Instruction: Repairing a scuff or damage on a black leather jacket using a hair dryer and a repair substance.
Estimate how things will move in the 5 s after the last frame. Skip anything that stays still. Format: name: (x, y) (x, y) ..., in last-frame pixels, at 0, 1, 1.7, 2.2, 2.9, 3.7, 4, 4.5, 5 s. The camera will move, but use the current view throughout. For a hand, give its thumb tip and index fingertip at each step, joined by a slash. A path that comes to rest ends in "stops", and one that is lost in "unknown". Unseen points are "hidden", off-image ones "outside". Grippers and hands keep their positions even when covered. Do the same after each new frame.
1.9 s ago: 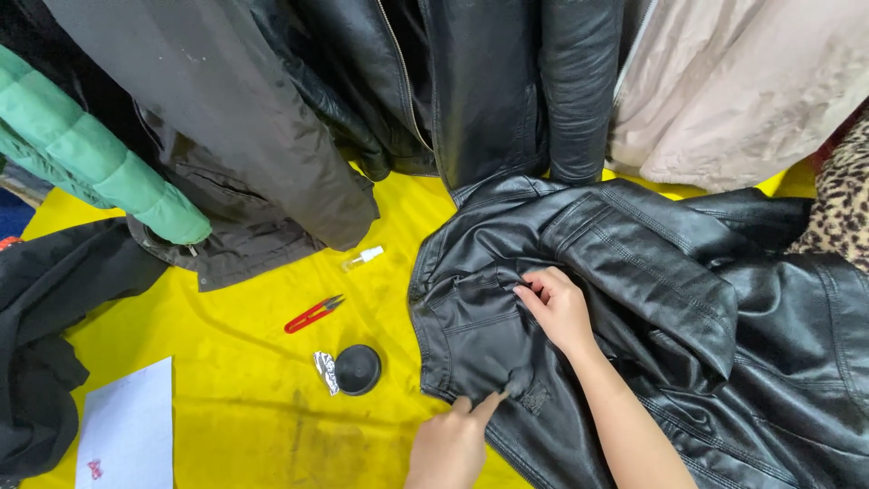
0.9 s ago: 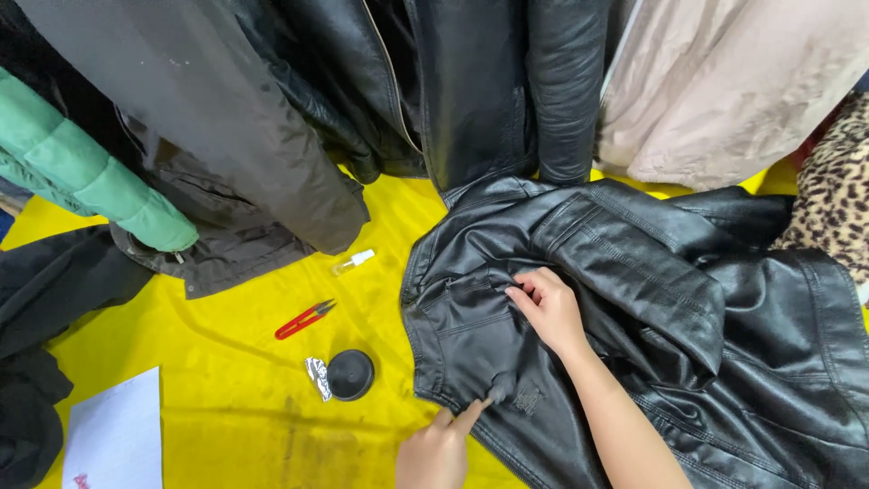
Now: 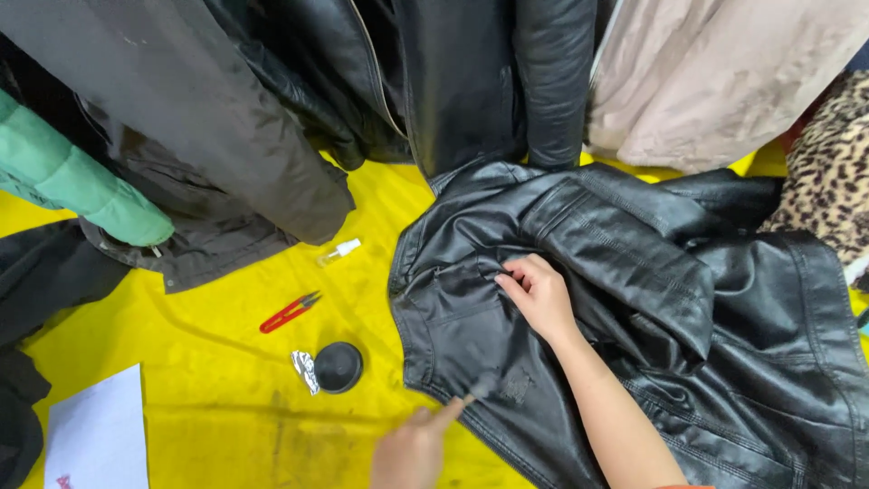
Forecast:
small sponge-tipped applicator brush: (474, 394) (423, 399) (418, 403) (501, 433) (433, 376) (533, 390) (501, 364) (534, 399) (524, 388)
left hand: (424, 436)/(457, 397) (395, 456)/(412, 411) (394, 453)/(402, 413) (460, 476)/(480, 441) (414, 420)/(421, 388) (486, 430)/(508, 390) (478, 408)/(496, 369) (486, 441)/(512, 399) (485, 425)/(511, 388)
right hand: (500, 279)/(502, 271) (499, 277)/(503, 273) (500, 277)/(503, 271) (503, 278)/(503, 269) (644, 402)/(651, 387) (661, 392)/(674, 409) (662, 393)/(676, 412) (660, 391)/(671, 407) (661, 391)/(670, 403)

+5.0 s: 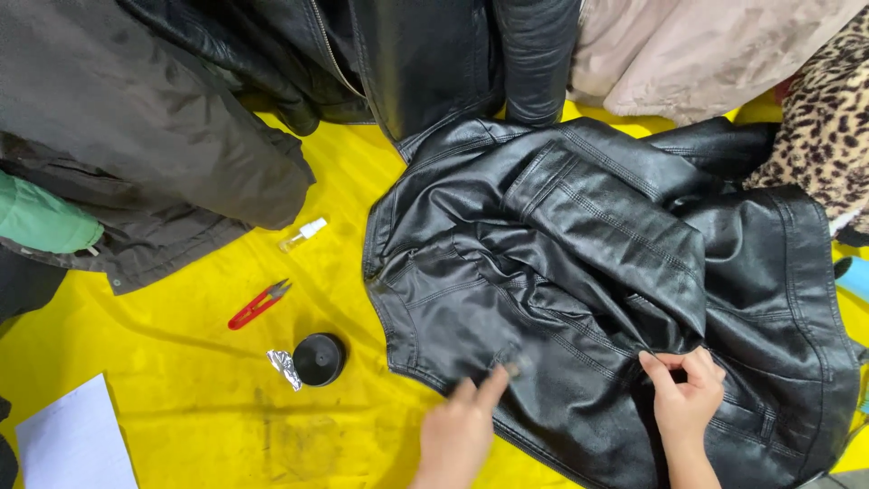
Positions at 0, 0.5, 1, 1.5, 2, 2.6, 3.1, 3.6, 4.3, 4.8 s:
small sponge-tipped applicator brush: (512, 368) (487, 314) (488, 352) (453, 326) (488, 321) (491, 337) (457, 286) (357, 355) (308, 370) (455, 296)
left hand: (475, 408)/(500, 369) (454, 357)/(475, 320) (458, 393)/(482, 358) (431, 374)/(454, 342) (460, 370)/(480, 333) (461, 362)/(490, 336) (422, 344)/(445, 299) (336, 407)/(347, 371) (283, 419)/(292, 388) (427, 343)/(443, 309)

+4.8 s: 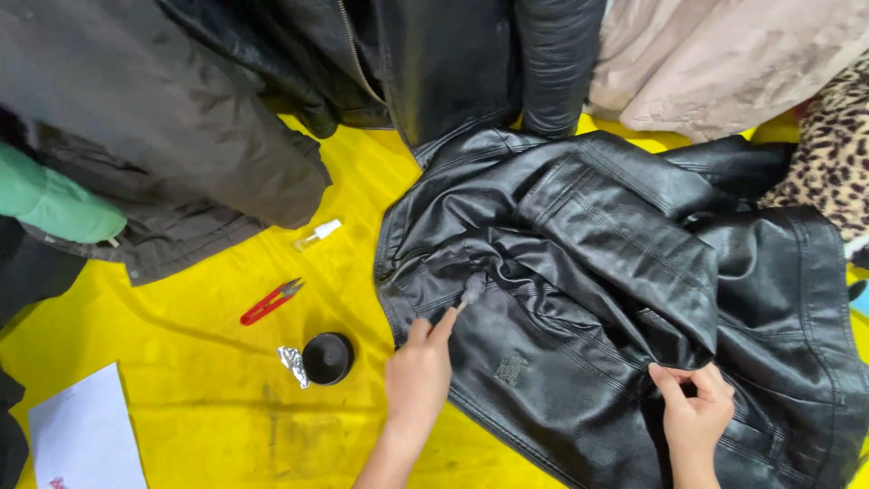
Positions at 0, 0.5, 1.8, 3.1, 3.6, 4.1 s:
small sponge-tipped applicator brush: (464, 302) (482, 306) (451, 274) (418, 328) (416, 330) (411, 333)
left hand: (436, 347)/(452, 314) (448, 342)/(468, 311) (425, 319)/(443, 286) (392, 375)/(407, 342) (399, 368)/(404, 340) (393, 368)/(398, 341)
right hand: (655, 368)/(662, 377) (656, 369)/(662, 381) (655, 371)/(661, 381) (814, 419)/(804, 414) unknown

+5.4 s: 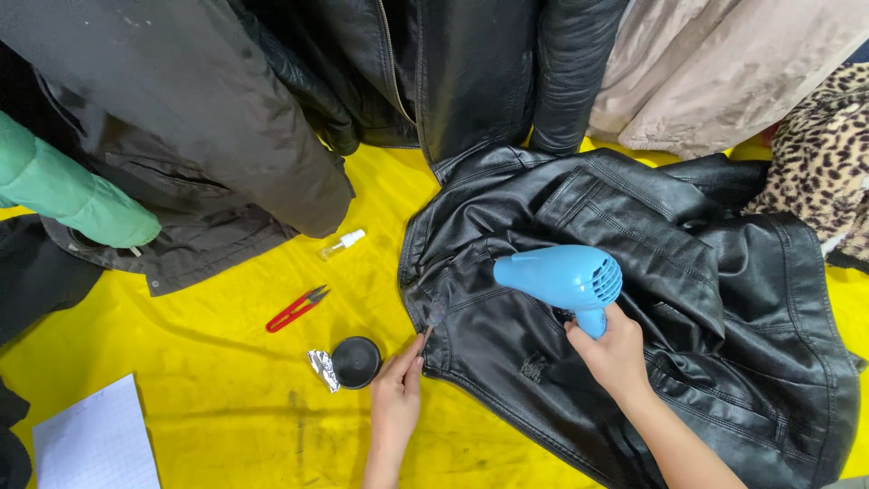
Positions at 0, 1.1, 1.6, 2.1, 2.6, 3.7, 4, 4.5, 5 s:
small sponge-tipped applicator brush: (430, 326) (405, 345) stops
light blue hair dryer: (563, 277) (490, 315) (527, 279) (498, 293) (483, 334) (592, 319) (588, 362) (627, 375) (623, 376)
left hand: (418, 361)/(422, 338) (394, 398)/(394, 363) stops
right hand: (572, 326)/(577, 321) (522, 352)/(520, 334) (540, 324)/(552, 321) (518, 334)/(522, 323) (515, 373)/(514, 359) (606, 367)/(614, 363) (612, 402)/(619, 398) (650, 419)/(664, 426) (643, 421)/(654, 424)

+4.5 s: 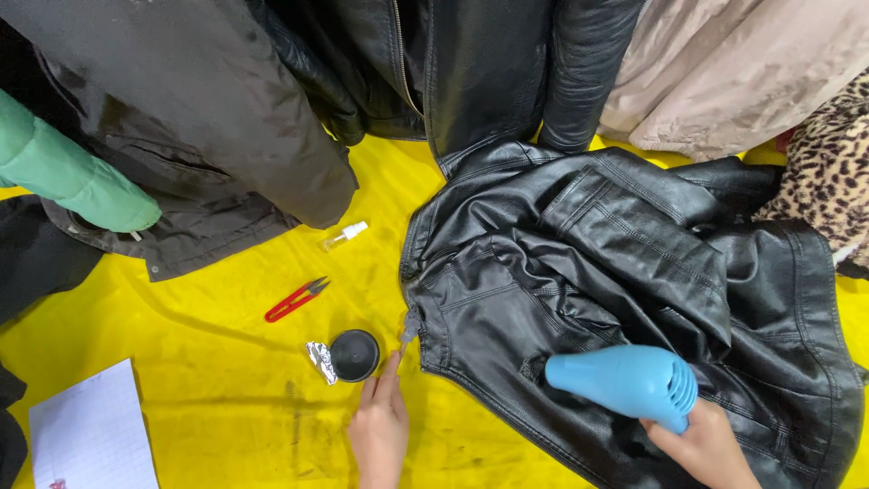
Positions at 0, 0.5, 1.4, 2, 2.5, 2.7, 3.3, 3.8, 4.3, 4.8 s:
light blue hair dryer: (627, 380) (623, 381) (565, 328) (535, 290) (556, 275) (543, 282) (495, 315) (509, 344) (568, 312) (610, 323)
right hand: (649, 425)/(662, 432) (641, 426)/(652, 430) (589, 369)/(598, 367) (548, 339)/(560, 336) (561, 325)/(573, 321) (555, 330)/(563, 321) (518, 356)/(522, 348) (540, 385)/(539, 372) (584, 364)/(589, 358) (620, 375)/(624, 367)

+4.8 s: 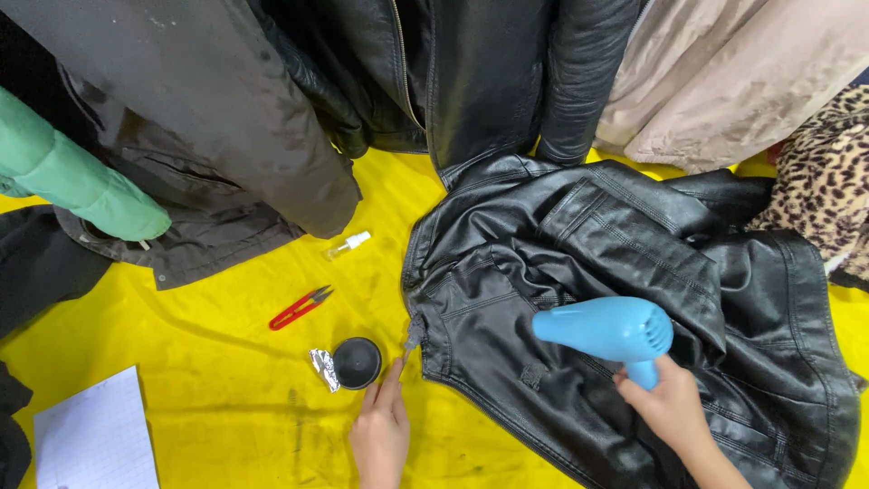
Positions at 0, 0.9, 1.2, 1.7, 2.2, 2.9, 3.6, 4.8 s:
light blue hair dryer: (608, 330) (625, 364) (568, 377) (558, 290) (498, 310) (496, 363) (577, 391) (624, 351)
right hand: (618, 382)/(623, 374) (640, 414)/(647, 409) (597, 421)/(604, 414) (570, 337)/(580, 329) (521, 351)/(529, 346) (530, 399)/(529, 390) (604, 432)/(611, 432) (633, 399)/(638, 393)

